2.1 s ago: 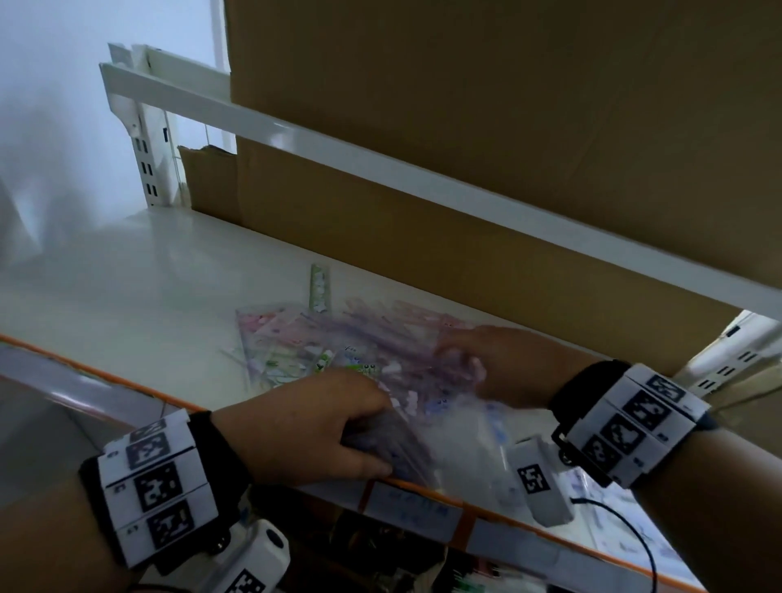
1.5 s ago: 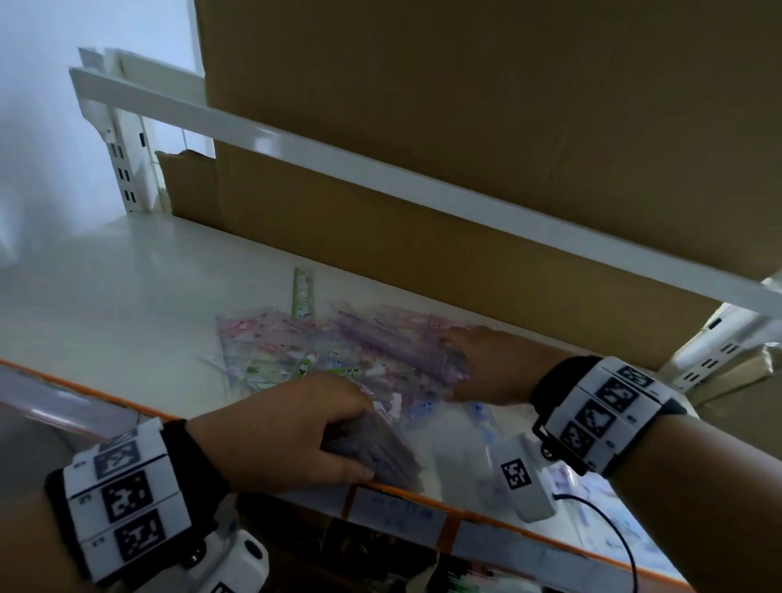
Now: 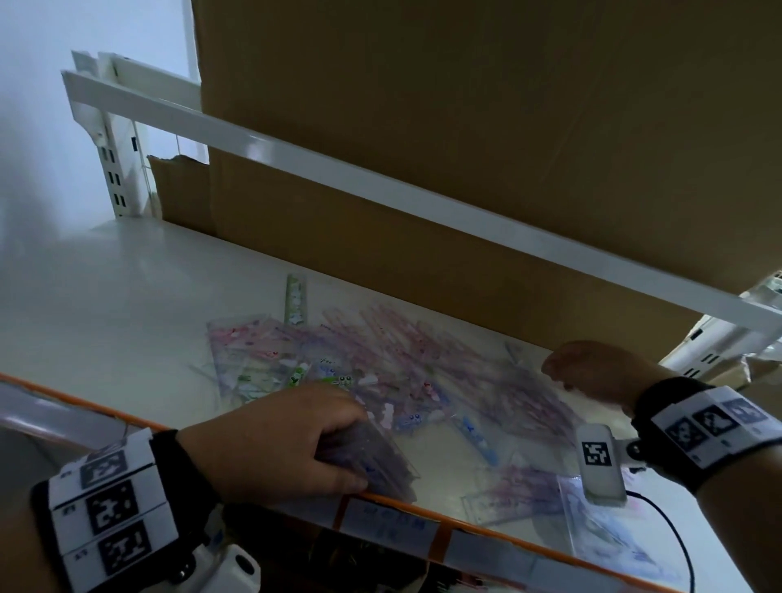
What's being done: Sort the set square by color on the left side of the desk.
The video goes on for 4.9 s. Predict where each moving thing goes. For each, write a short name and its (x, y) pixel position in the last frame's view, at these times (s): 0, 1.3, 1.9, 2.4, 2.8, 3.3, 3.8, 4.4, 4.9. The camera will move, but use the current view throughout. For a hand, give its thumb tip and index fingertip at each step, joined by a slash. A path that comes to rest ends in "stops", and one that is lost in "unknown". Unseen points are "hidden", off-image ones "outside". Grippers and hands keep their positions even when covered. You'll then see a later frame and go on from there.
stack of purple set squares: (364, 455) (347, 449) (346, 449) (344, 450) (336, 450) (331, 451) (339, 448) (333, 450) (333, 439)
blue-printed set square: (470, 434) (447, 415) (429, 433) stops
small green-printed set square: hidden (420, 373) (420, 373) (421, 372) (427, 378) (439, 341) (455, 349) (352, 435) hidden
left hand: (371, 482)/(352, 443) (349, 465)/(338, 425) (348, 470)/(342, 417) (350, 466)/(333, 436) (348, 468)/(332, 440) (349, 466)/(317, 444) (345, 468)/(320, 441) (345, 465)/(344, 414) (334, 450)/(338, 411)
right hand: (543, 369)/(547, 379) (494, 426)/(450, 382) (476, 402)/(456, 374) (439, 391)/(413, 357) (438, 402)/(419, 365) (448, 345)/(446, 351) (458, 321)/(435, 308) (351, 420)/(340, 413) (336, 443)/(340, 372)

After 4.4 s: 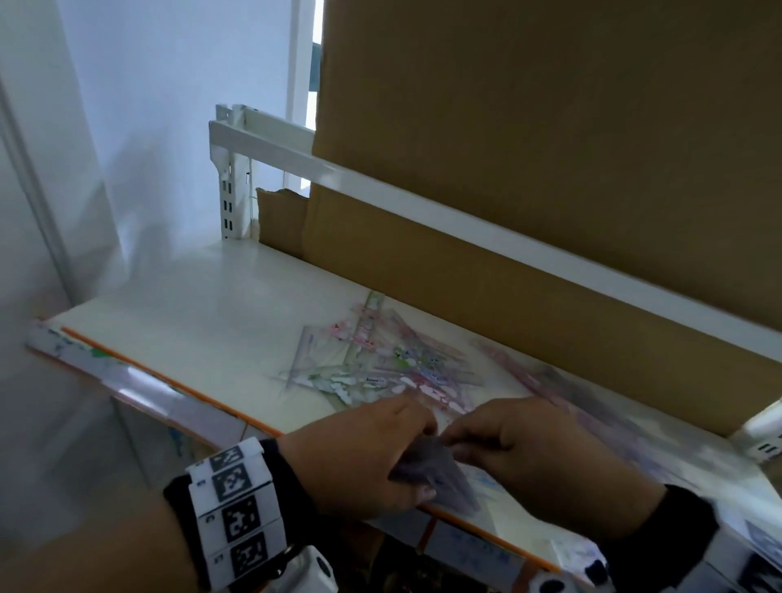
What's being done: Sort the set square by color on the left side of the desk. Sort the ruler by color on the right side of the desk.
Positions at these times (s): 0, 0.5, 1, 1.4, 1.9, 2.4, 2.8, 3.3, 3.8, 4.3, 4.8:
stack of purple set squares: (434, 471) (436, 460) (437, 472) (417, 470) (420, 389) (344, 341) (291, 269) (295, 269) (289, 272) (276, 268) (276, 268)
left hand: (435, 487)/(431, 438) (423, 471)/(425, 434) (418, 474)/(427, 430) (407, 469)/(447, 400) (404, 427)/(457, 340) (342, 353)/(353, 338) (283, 293)/(294, 272) (288, 289)/(295, 271) (284, 295)/(296, 257) (326, 371)/(304, 341) (333, 418)/(347, 372)
right hand: (444, 445)/(430, 436) (436, 464)/(438, 397) (397, 495)/(437, 416) (405, 506)/(442, 438) (425, 399)/(426, 357) (334, 320)/(401, 291) (379, 382)/(413, 357) (383, 398)/(397, 380) (394, 394)/(404, 384) (410, 402)/(412, 392) (414, 397)/(416, 392)

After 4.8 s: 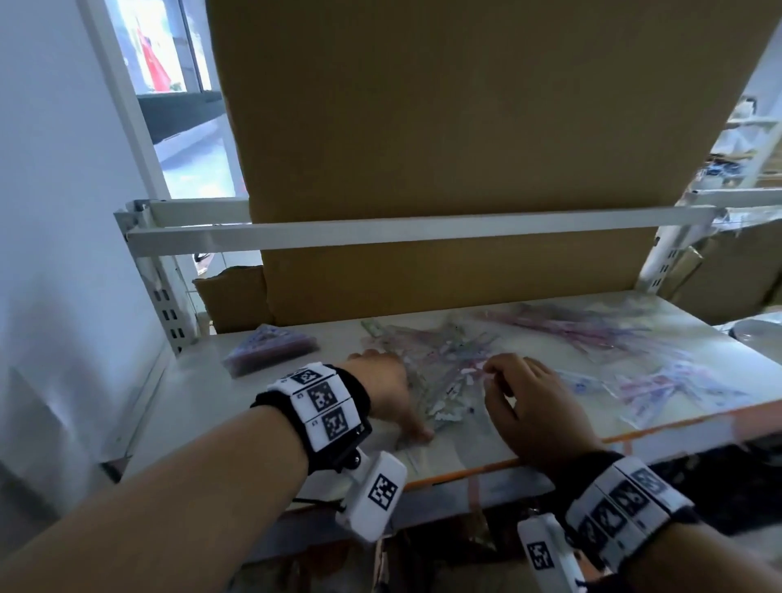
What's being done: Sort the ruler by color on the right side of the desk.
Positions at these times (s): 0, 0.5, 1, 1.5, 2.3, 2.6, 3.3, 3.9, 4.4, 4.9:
clear set square: hidden hidden (440, 384) (475, 384) (415, 391) (390, 413) (429, 437) (444, 433) (455, 442) (451, 446)
green-printed set square: hidden hidden (457, 411) (457, 411) (457, 411) (451, 409) (470, 347) (514, 364) (460, 425) (452, 443)
green ruler: (389, 346) (416, 345) stops
left hand: (436, 441)/(402, 399) (484, 409)/(464, 368) (467, 362)/(463, 332) (457, 372)/(472, 366) (375, 406)/(380, 397) (346, 422)/(345, 423) (397, 441)/(393, 439) (417, 439)/(408, 436) (420, 450)/(429, 441) (413, 448)/(433, 443)
right hand: (488, 383)/(487, 378) (502, 375)/(499, 368) (501, 364)/(502, 358) (502, 413)/(479, 385) (473, 453)/(454, 420) (462, 409)/(435, 378) (463, 332)/(469, 336) (547, 374)/(533, 361) (504, 431)/(498, 427) (495, 434)/(486, 428)

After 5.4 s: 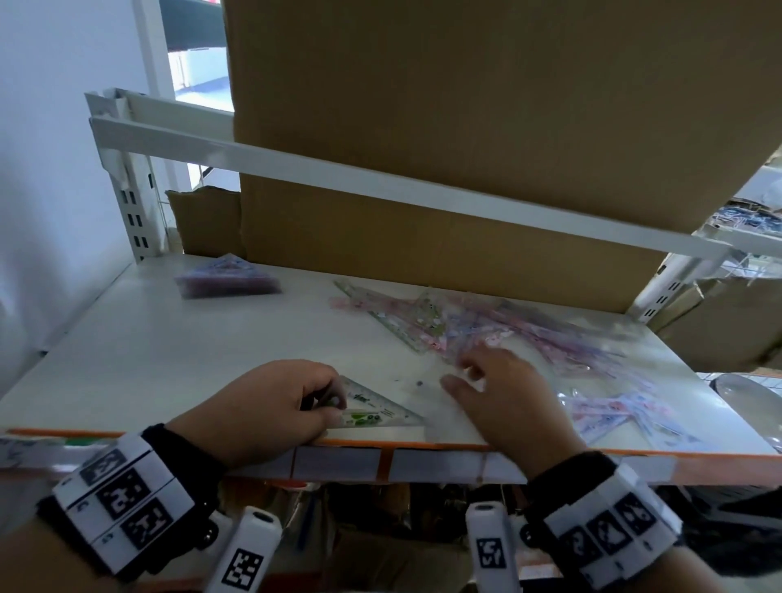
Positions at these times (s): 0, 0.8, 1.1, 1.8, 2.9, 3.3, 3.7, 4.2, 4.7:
green-printed set square: hidden (488, 394) (483, 397) (425, 363) (377, 378) (358, 399) (360, 407) (366, 416) (359, 408)
pale pink set square: hidden hidden hidden hidden hidden hidden hidden (480, 376) (462, 356)
right hand: (441, 376)/(453, 366) (515, 390)/(503, 363) (519, 386)/(533, 345) (426, 402)/(432, 394) (404, 367)/(394, 363) (378, 406)/(363, 379) (385, 411)/(373, 366) (487, 372)/(483, 349) (467, 366)/(450, 355)

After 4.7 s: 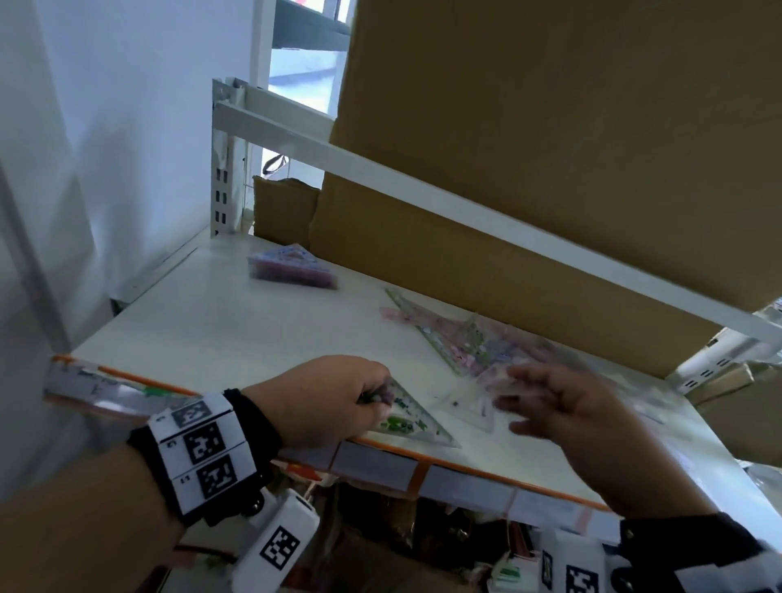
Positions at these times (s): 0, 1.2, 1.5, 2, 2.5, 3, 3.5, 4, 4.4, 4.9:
pale pink set square: (513, 389) (402, 418) (402, 417) (402, 416) (398, 411) hidden hidden hidden hidden hidden
clear set square: (468, 406) (460, 400) (458, 415) (473, 418) (432, 423) (405, 417) (389, 404) (403, 415) (403, 414) (393, 411)
blue-printed set square: (570, 433) (570, 433) (570, 433) (570, 433) (570, 433) (570, 433) (570, 433) (555, 426) (531, 413) (436, 421)
left hand: (393, 403)/(387, 408) (392, 413)/(387, 402) (389, 413)/(376, 404) (393, 415)/(377, 406) (394, 411)/(376, 403) (393, 423)/(387, 408) (393, 412)/(380, 406) (398, 417)/(373, 406) (397, 417)/(373, 406) (404, 434)/(366, 409)
right hand: (516, 399)/(502, 384) (464, 407)/(482, 377) (461, 422)/(454, 393) (471, 451)/(476, 404) (447, 452)/(467, 423) (429, 423)/(422, 401) (408, 421)/(404, 399) (543, 450)/(548, 400) (540, 403)/(528, 401) (462, 419)/(467, 423)

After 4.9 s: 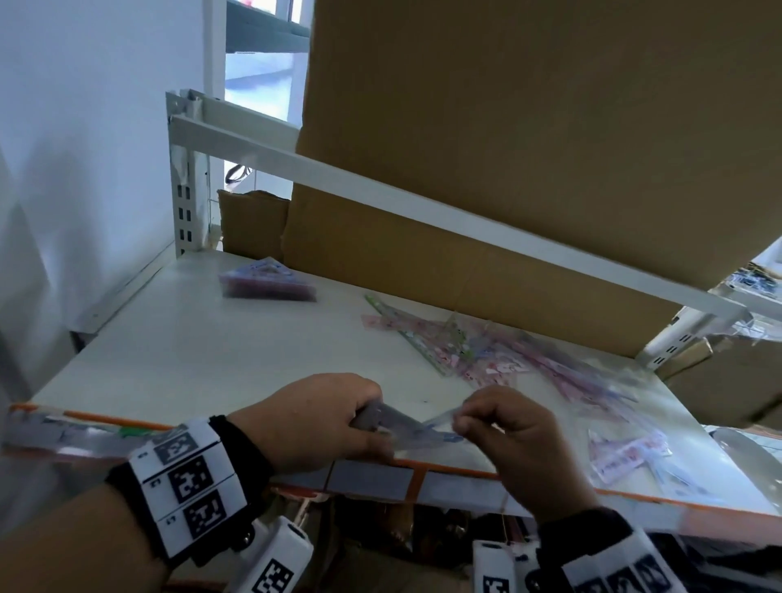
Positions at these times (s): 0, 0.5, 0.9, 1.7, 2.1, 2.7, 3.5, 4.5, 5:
blue-printed set square: (430, 430) (401, 426) (434, 429) (487, 420) (488, 420) (488, 419) hidden hidden hidden
blue-printed set square: (674, 479) (674, 479) (674, 479) (676, 463) (676, 451) (674, 431) (473, 428) (490, 446) (489, 442)
pink-printed set square: (623, 455) (623, 455) (623, 455) (623, 455) (623, 455) (623, 455) (623, 455) (623, 455) (698, 476)
left hand: (398, 445)/(357, 423) (403, 445)/(378, 426) (418, 446)/(422, 404) (461, 427)/(441, 414) (458, 427)/(441, 416) (462, 425)/(440, 415) (450, 388)/(445, 392) (474, 448)/(456, 428) (478, 448)/(455, 422)
right hand: (454, 423)/(459, 426) (400, 427)/(394, 408) (429, 444)/(409, 374) (639, 475)/(657, 438) (650, 451)/(668, 458) (685, 389)/(665, 402) (500, 425)/(498, 397) (555, 435)/(541, 434) (636, 483)/(632, 479)

